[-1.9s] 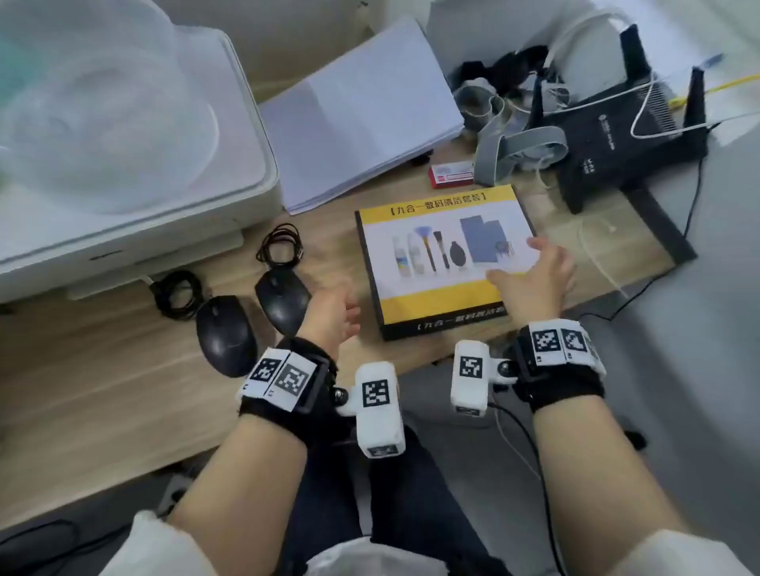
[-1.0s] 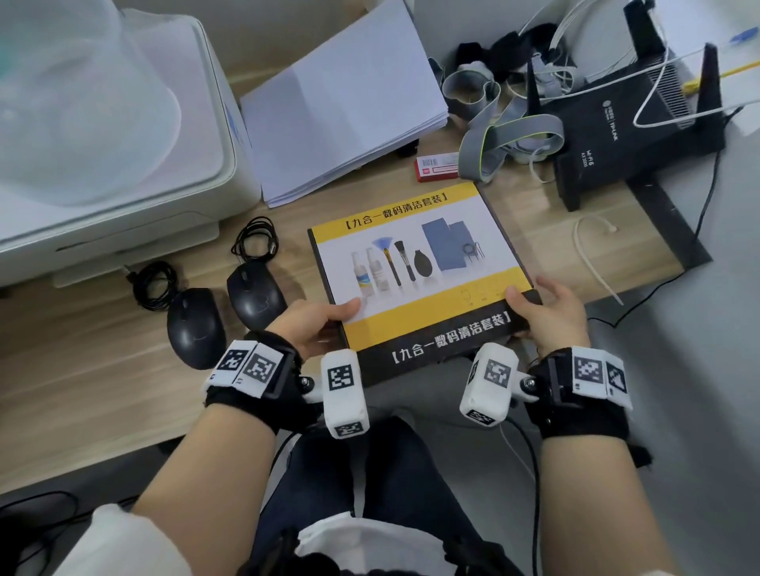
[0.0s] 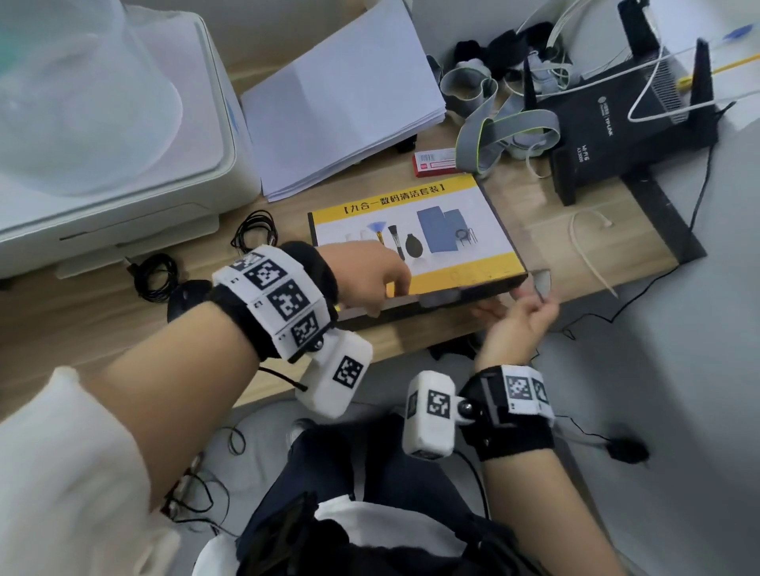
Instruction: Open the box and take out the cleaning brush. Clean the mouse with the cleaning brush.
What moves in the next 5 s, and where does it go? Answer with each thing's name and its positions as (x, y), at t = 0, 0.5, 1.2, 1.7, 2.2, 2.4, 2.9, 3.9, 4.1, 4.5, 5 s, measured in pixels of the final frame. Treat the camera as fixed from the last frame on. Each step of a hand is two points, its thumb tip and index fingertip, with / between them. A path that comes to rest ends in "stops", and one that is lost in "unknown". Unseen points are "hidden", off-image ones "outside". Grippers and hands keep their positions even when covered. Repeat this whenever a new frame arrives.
yellow and white cleaning kit box: (418, 247) (420, 249) (410, 247) (413, 244) (413, 244) (413, 244) (413, 244) (408, 260) (418, 261) (423, 269) (428, 265)
black and silver cleaning brush: hidden hidden (450, 253) (450, 253) (448, 249) (448, 251) (504, 235) (570, 150) (552, 208) (424, 204) (219, 259)
left hand: (381, 303)/(405, 292) (382, 300)/(409, 294) (299, 110)/outside (421, 289)/(432, 230) (417, 301)/(444, 246) (415, 301)/(444, 251) (434, 302)/(488, 255) (318, 209)/(330, 211) (366, 287)/(357, 248) (330, 296)/(317, 251) (195, 344)/(138, 295)
right hand: (521, 299)/(532, 284) (455, 289)/(503, 283) (445, 300)/(486, 255) (459, 260)/(462, 240) (457, 271)/(463, 247) (450, 273)/(456, 254) (468, 244)/(473, 245) (542, 158)/(532, 193) (503, 237)/(527, 244) (387, 244)/(416, 240) (227, 277)/(217, 261)

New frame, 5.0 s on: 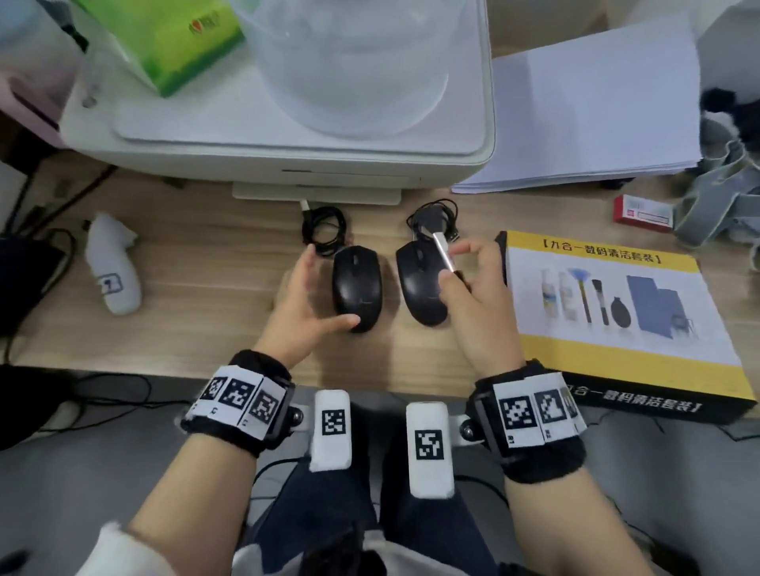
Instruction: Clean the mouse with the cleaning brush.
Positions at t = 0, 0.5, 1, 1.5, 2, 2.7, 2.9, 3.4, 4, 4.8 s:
black and silver cleaning brush: (444, 252) (384, 270) (372, 283) (378, 287) (380, 285) (377, 291) (369, 292) (366, 293) (362, 263) (381, 268)
left hand: (357, 316)/(314, 245) (369, 336)/(356, 244) stops
right hand: (443, 272)/(445, 253) (383, 262)/(377, 255) (368, 273)/(358, 276) (373, 286)/(364, 286) (376, 286)/(369, 285) (369, 277)/(361, 286) (363, 278)/(355, 288) (357, 275)/(350, 285) (349, 248)/(343, 258) (380, 263)/(365, 267)

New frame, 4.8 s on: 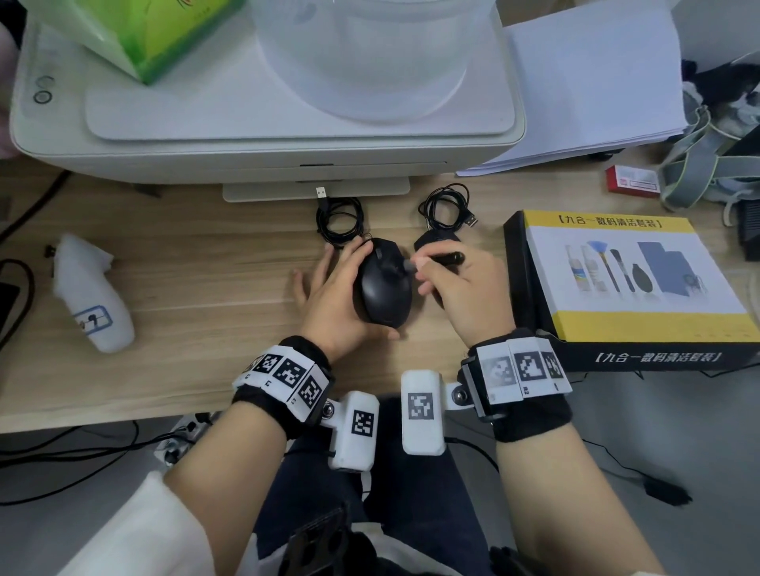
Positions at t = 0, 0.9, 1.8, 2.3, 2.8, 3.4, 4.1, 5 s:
black and silver cleaning brush: (425, 262) (410, 276) (424, 264) (425, 258) (429, 277) (430, 296) (543, 250) (512, 261)
black wired mouse: (384, 281) (381, 281) (384, 282) (383, 282) (382, 281) (384, 283) (388, 283) (369, 256)
black wired mouse: (439, 252) (439, 252) (439, 252) (439, 252) (439, 252) (439, 252) (439, 252) (454, 274)
left hand: (405, 337)/(371, 239) (406, 336)/(371, 237) (406, 337)/(373, 239) (405, 337)/(372, 239) (404, 337)/(371, 239) (405, 337)/(373, 240) (429, 310)/(406, 216) (456, 320)/(447, 230)
right hand: (420, 257)/(410, 263) (399, 268)/(395, 273) (417, 256)/(409, 259) (415, 239)/(411, 252) (417, 252)/(411, 268) (422, 281)/(414, 288) (544, 237)/(540, 238) (511, 245)/(510, 247)

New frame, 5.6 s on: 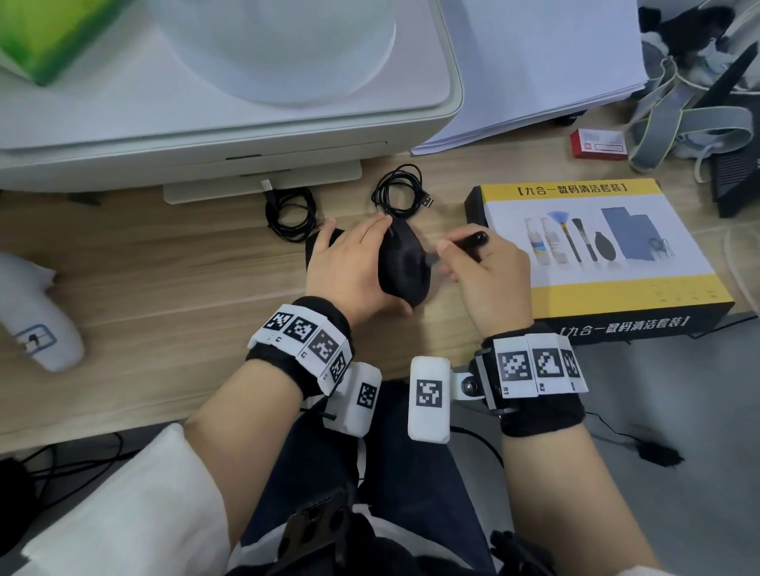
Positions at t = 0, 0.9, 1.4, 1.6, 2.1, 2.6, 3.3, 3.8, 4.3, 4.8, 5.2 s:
black and silver cleaning brush: (448, 251) (442, 265) (451, 263) (449, 260) (440, 273) (442, 271) (446, 266) (450, 272) (448, 258) (432, 265) (438, 258)
right hand: (438, 242)/(432, 248) (434, 253)/(426, 259) (443, 249)/(436, 257) (441, 251)/(435, 255) (431, 252)/(425, 260) (434, 249)/(429, 257) (442, 244)/(432, 255) (443, 250)/(434, 263) (442, 240)/(430, 253) (426, 243)/(419, 255) (435, 231)/(425, 245)

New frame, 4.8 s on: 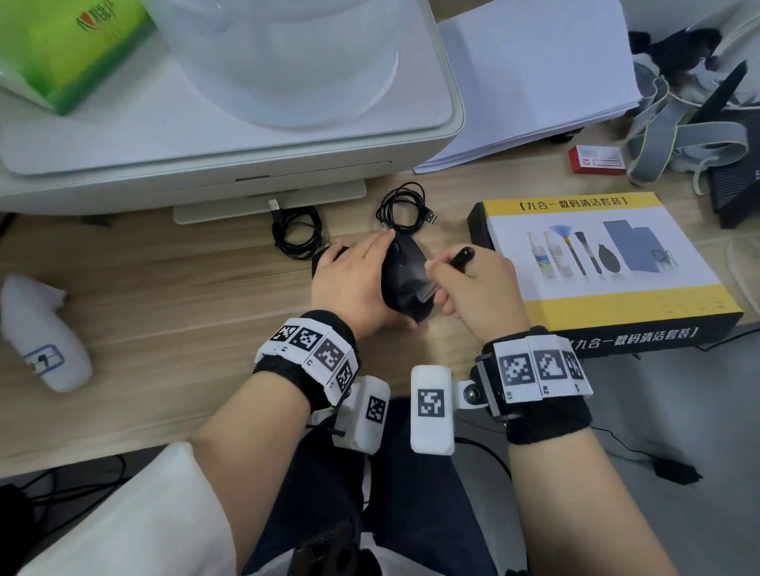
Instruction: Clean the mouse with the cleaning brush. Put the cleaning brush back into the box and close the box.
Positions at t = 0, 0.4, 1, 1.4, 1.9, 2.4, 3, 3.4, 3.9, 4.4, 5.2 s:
yellow and white cleaning kit box: (600, 272) (600, 272) (600, 272) (600, 272) (609, 277) (664, 274) (616, 256) (624, 251) (624, 252) (637, 249) (608, 274)
black and silver cleaning brush: (439, 279) (445, 271) (436, 283) (473, 254) (759, 247) outside (730, 253) (700, 253) (699, 257) (720, 268) hidden
left hand: (420, 322)/(390, 226) (418, 321)/(391, 225) (418, 319)/(388, 221) (417, 323)/(389, 216) (524, 351)/(552, 265) (631, 253)/(613, 187) (590, 53)/(552, 75) (610, 51)/(513, 70) (594, 96)/(530, 100) (607, 134)/(606, 124) (541, 292)/(501, 245)
right hand: (431, 257)/(424, 270) (440, 245)/(430, 260) (424, 251)/(414, 263) (445, 223)/(434, 235) (633, 213)/(656, 218) outside (667, 256)/(659, 243) (651, 260)/(638, 250) (640, 266)/(635, 264) outside (730, 294)/(739, 292)

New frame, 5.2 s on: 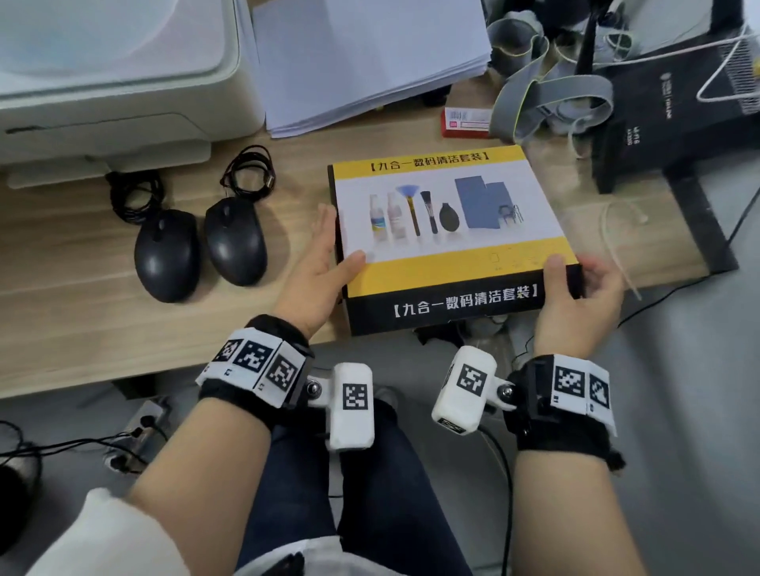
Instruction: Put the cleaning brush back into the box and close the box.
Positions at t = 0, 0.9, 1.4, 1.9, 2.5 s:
yellow and white cleaning kit box: (451, 238) (450, 234) (448, 234) (444, 225) (439, 210)
left hand: (360, 253)/(331, 206) (368, 292)/(368, 295) (370, 292)/(356, 284) (365, 302)/(349, 285) (369, 297)/(348, 280)
right hand: (558, 254)/(576, 253) (536, 250)/(566, 261) (570, 280)/(564, 275) (533, 289)/(549, 267) (525, 269)/(544, 259)

